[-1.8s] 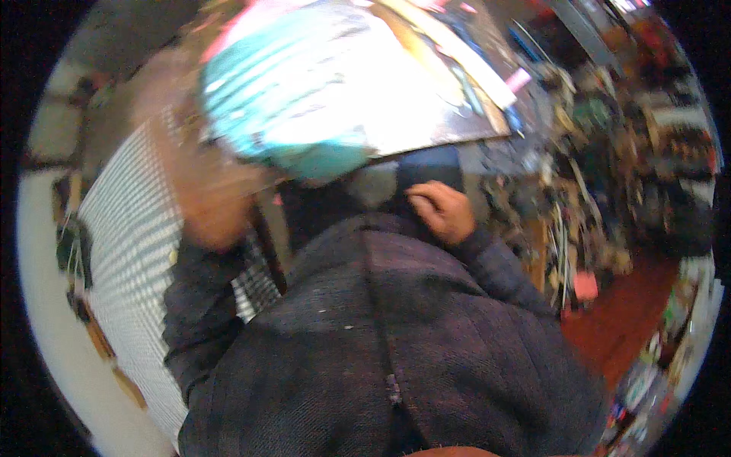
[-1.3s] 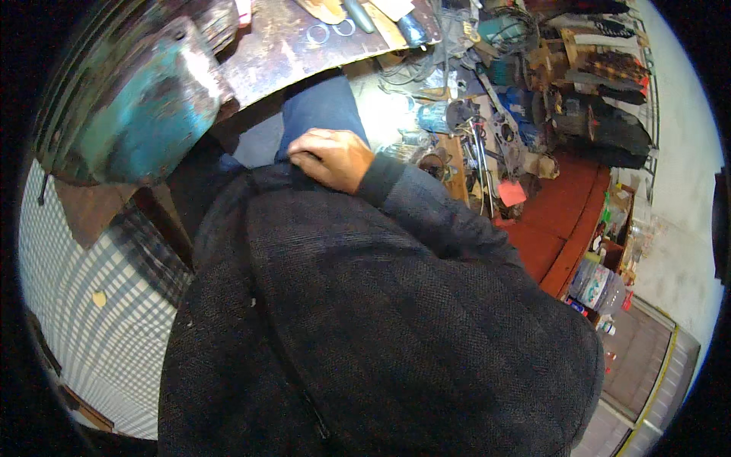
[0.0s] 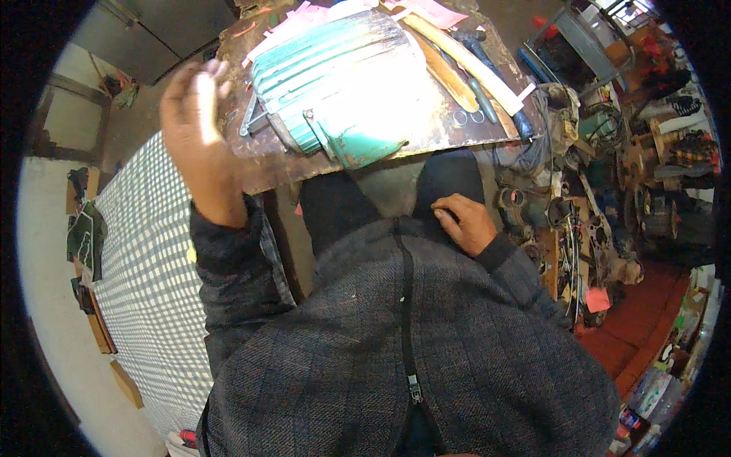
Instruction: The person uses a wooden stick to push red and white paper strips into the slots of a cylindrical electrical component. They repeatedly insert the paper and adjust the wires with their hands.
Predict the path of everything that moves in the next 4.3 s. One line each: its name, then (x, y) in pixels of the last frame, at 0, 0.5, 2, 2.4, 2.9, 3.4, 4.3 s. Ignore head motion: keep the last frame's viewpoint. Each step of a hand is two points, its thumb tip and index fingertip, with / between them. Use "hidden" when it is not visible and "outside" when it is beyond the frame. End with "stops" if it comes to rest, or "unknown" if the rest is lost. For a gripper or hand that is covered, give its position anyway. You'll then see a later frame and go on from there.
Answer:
green ribbed motor stator with copper windings: (340, 86) (340, 86) (339, 92) (337, 96) (343, 100) (351, 109) (342, 100)
left hand: (204, 81)/(197, 68) (214, 141)/(180, 134) (356, 160)/(337, 113) (250, 138)/(250, 89) (295, 154)/(249, 99) (290, 147)/(245, 99) (288, 151)/(242, 116)
right hand: (439, 214)/(438, 207) (469, 98)/(462, 101) (413, 26)/(391, 33) (440, 88)/(420, 82) (443, 100)/(425, 91) (453, 102)/(427, 99) (455, 77)/(420, 79)

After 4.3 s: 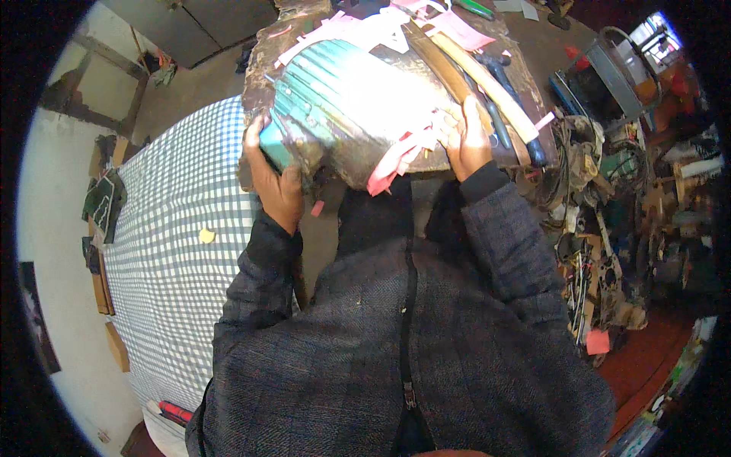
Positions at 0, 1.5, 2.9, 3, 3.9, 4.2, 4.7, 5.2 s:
green ribbed motor stator with copper windings: (354, 114) (333, 92) (384, 62) (386, 62) (390, 66) (404, 68) (403, 70) (405, 59)
left hand: (295, 157)/(260, 118) (263, 206)/(275, 112) (279, 48)/(314, 37) (285, 47)/(319, 40) (288, 52)/(314, 47) (319, 33)/(347, 25) (317, 41)/(341, 35) outside
right hand: (471, 100)/(437, 99) (469, 70)/(423, 66) (468, 22)/(442, 18) (469, 25)/(446, 19) (475, 53)/(459, 43) (466, 80)/(465, 62) (465, 96)/(470, 77) (477, 105)/(475, 86)

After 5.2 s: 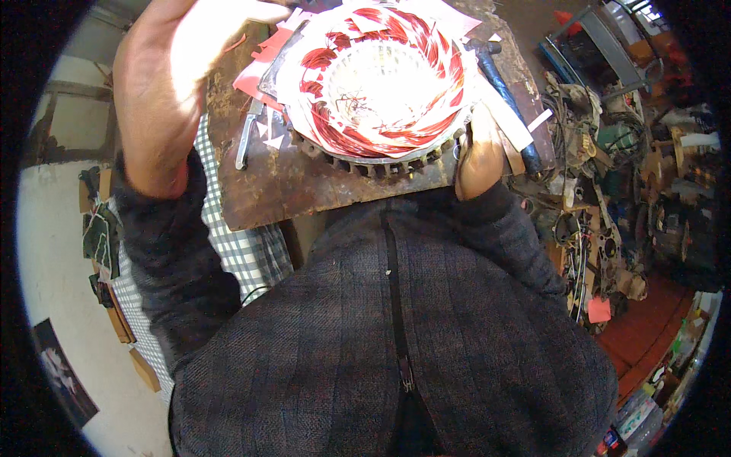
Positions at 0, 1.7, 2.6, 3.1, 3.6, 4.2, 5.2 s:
right hand: (467, 119)/(464, 93) (499, 153)/(471, 148) (552, 122)/(530, 112) (427, 42)/outside unknown

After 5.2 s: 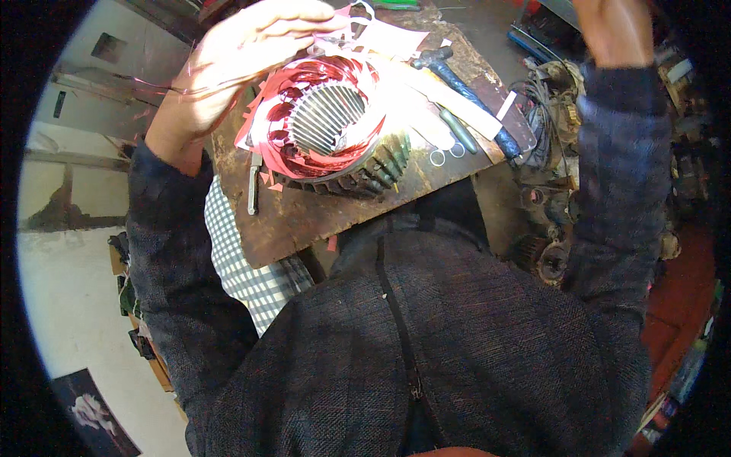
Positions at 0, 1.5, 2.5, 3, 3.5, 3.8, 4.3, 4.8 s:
green ribbed motor stator with copper windings: (331, 123) (331, 123) (329, 130) (329, 131) (343, 155) (348, 157) (327, 126) (355, 82)
left hand: (294, 45)/(327, 11) (357, 48)/(358, 27) (353, 82)/(362, 72) (268, 109)/(272, 76) (355, 131)/(354, 124) (341, 142)/(348, 122) (323, 153)/(320, 131) (381, 150)/(420, 119)

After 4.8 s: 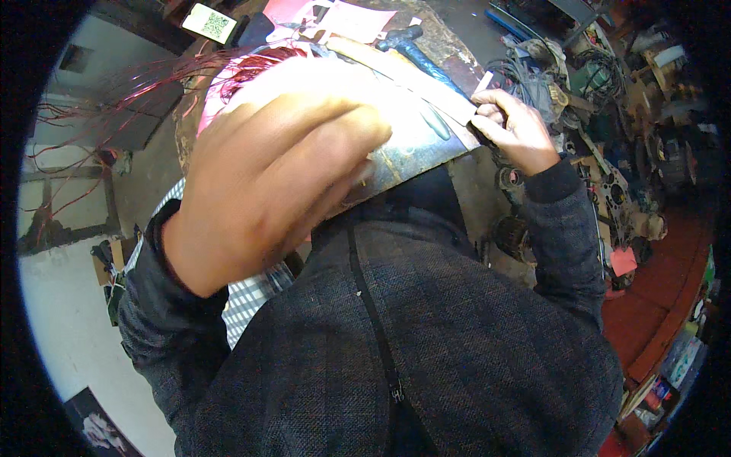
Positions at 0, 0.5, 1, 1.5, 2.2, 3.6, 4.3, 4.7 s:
green ribbed motor stator with copper windings: (291, 80) (323, 134) (306, 135) (292, 152) (299, 127) (308, 133) (291, 123) (290, 122)
long flat pale wooden stick: (411, 78) (407, 74) (414, 50) (438, 8) (432, 15) (334, 26) (392, 9) (363, 21)
left hand: (329, 155)/(370, 117) (311, 116)/(330, 76) (314, 114)/(324, 75) (332, 59)/(325, 19) (297, 86)/(290, 49) (308, 123)/(298, 86) (328, 122)/(293, 87) (298, 109)/(283, 85)
right hand: (479, 119)/(478, 102) (465, 119)/(477, 98) (492, 64)/(495, 59) outside unknown

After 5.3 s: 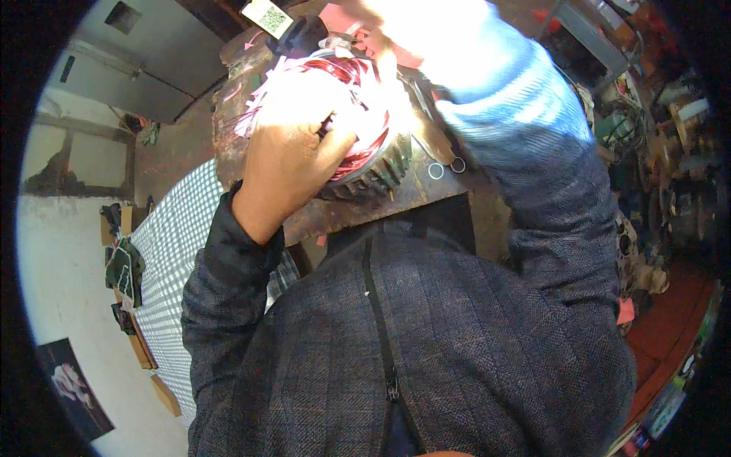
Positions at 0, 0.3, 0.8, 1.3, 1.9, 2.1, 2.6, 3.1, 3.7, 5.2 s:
green ribbed motor stator with copper windings: (343, 126) (336, 123) (341, 125) (345, 143) (344, 126) (343, 120) (333, 117) (334, 111) (336, 115) (318, 114)
long flat pale wooden stick: (386, 63) (434, 32) (375, 48) outside (453, 27) (438, 31) outside (352, 24) (354, 35) (366, 33)
left hand: (343, 121)/(340, 109) (350, 124)/(328, 130) (356, 127)/(344, 132) (330, 113)/(319, 111) (340, 99)/(334, 83) (328, 105)/(327, 99) (335, 116)/(335, 108) (335, 122)/(339, 112) (337, 123)/(340, 113) (398, 136)/(386, 108)
right hand: outside outside outside (244, 22)/(243, 6) outside outside unknown

